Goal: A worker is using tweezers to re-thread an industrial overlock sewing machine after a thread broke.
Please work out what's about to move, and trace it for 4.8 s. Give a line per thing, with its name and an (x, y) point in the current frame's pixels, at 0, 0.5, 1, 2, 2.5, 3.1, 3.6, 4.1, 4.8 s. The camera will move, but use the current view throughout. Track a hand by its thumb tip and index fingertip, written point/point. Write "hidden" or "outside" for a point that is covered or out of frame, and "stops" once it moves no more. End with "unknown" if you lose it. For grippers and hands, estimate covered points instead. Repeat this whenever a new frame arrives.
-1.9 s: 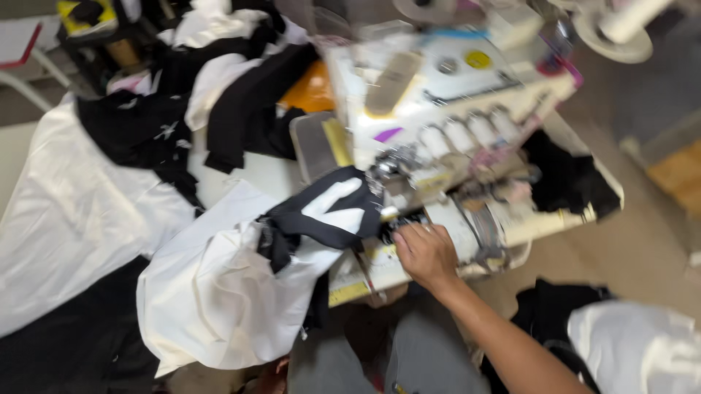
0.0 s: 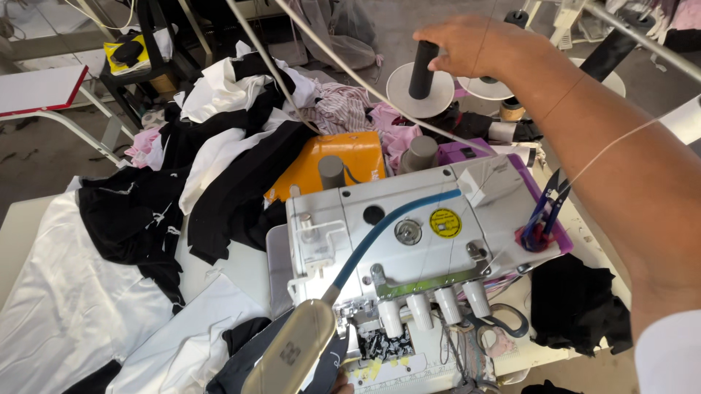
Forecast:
thin black thread spool: (423, 69) hidden hidden (585, 233) (553, 263) (558, 255) stops

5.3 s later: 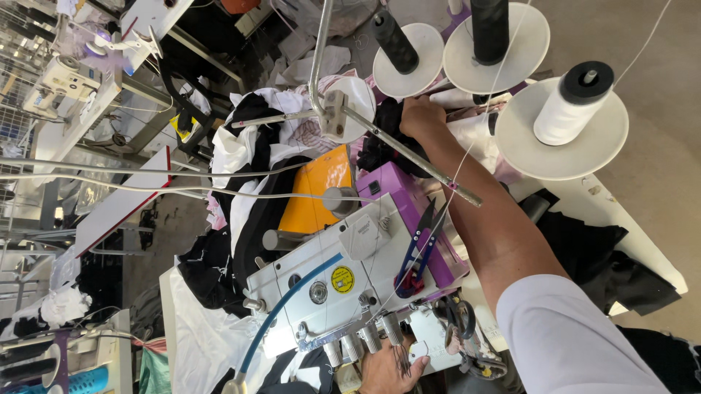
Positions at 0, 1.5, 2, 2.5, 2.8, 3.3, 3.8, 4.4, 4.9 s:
fuller black thread spool: hidden (492, 222) (579, 363) outside (388, 391) (383, 392) (379, 393) outside outside
left hand: (427, 363)/(415, 346) outside outside outside/(378, 392) outside/(366, 376) (353, 390)/outside outside outside unknown
right hand: (404, 132)/(410, 107) (526, 250)/(526, 229) (611, 378)/(557, 374) (441, 379)/outside (420, 387)/outside outside/(397, 371) outside/(385, 383) (414, 364)/(420, 331) outside

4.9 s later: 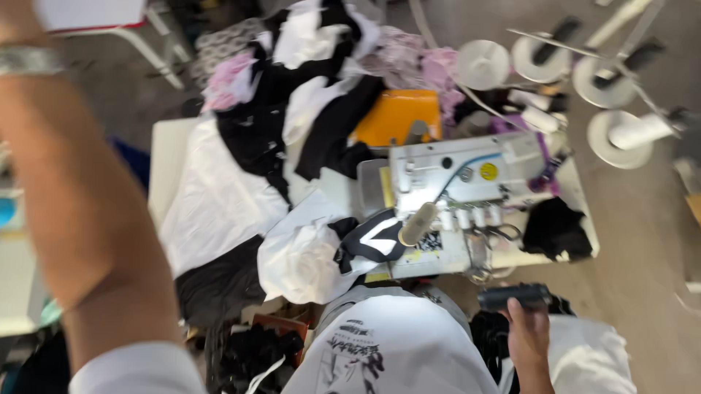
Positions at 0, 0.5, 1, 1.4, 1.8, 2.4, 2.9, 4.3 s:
fuller black thread spool: (515, 297) (555, 258) (511, 172) (485, 161) (467, 173) (442, 162) outside (484, 43)
right hand: (516, 307)/(522, 296) (564, 287)/(566, 248) (496, 206)/(523, 167) (470, 186)/(493, 155) (488, 170)/(454, 144) (440, 192)/(434, 135) outside (502, 39)/(497, 26)

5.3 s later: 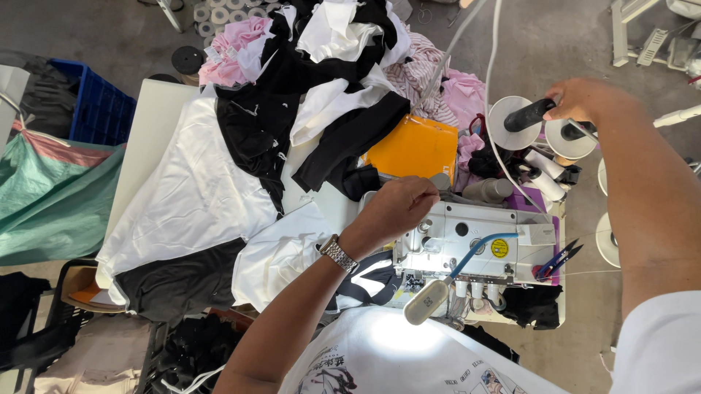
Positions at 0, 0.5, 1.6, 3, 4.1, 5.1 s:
left hand: (436, 202)/(432, 212) (467, 196)/(468, 197) (480, 170)/(486, 150) (448, 148)/(463, 132) (557, 37)/(526, 74) outside
right hand: (542, 122)/(543, 103) (522, 160)/(510, 139) (559, 97)/(546, 78) (595, 93)/(592, 104) (556, 44)/(554, 47) outside

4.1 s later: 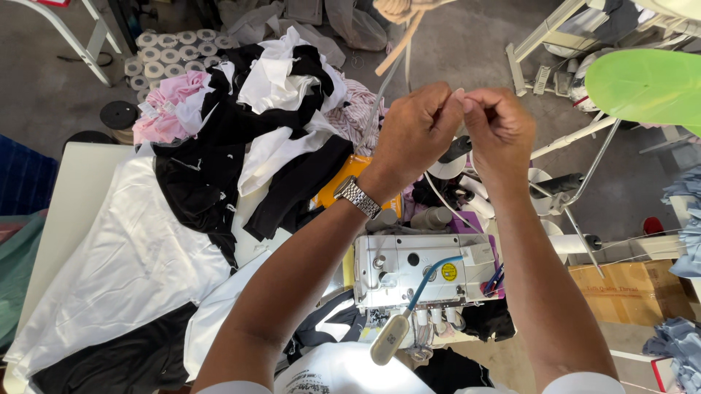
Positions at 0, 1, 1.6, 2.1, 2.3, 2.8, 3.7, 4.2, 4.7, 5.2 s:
left hand: (463, 101)/(445, 128) (557, 47)/(568, 33) outside (610, 7)/outside (611, 7)/outside (604, 9)/outside outside (620, 18)/outside (609, 2)/(610, 13) (600, 6)/(577, 34)
right hand: (464, 102)/(463, 104) (667, 13)/(670, 16) (673, 6)/(674, 9) (667, 10)/(669, 15) (671, 9)/(674, 13) (665, 11)/(671, 13) (653, 21)/(664, 16) (648, 19)/(640, 33) (623, 23)/(620, 34) (601, 33)/(600, 38)

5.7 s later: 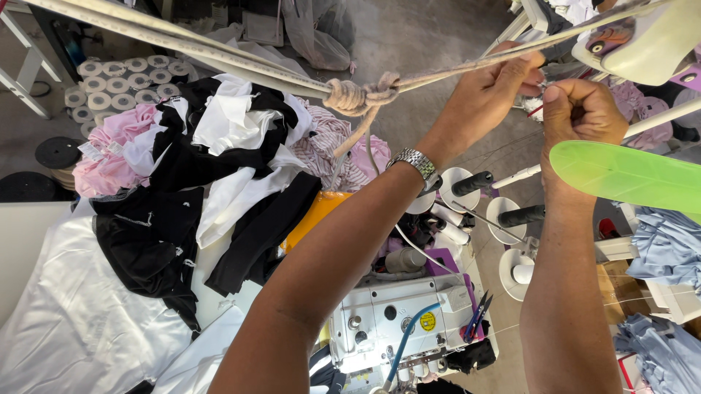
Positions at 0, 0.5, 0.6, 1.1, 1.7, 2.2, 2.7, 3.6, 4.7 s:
left hand: (534, 58)/(547, 85) (552, 86)/(542, 106) (557, 80)/(540, 104) (578, 55)/(601, 34) (597, 49)/(612, 34) (595, 55)/(613, 33) (601, 45)/(632, 5) (543, 32)/(548, 30) (352, 224)/(351, 227)
right hand: (554, 91)/(554, 98) (557, 93)/(558, 93) (563, 90)/(564, 97) (622, 70)/(621, 74) (623, 69)/(620, 75) (614, 69)/(615, 70) (612, 59)/(611, 67) (588, 82)/(610, 70) (481, 313)/(482, 310)

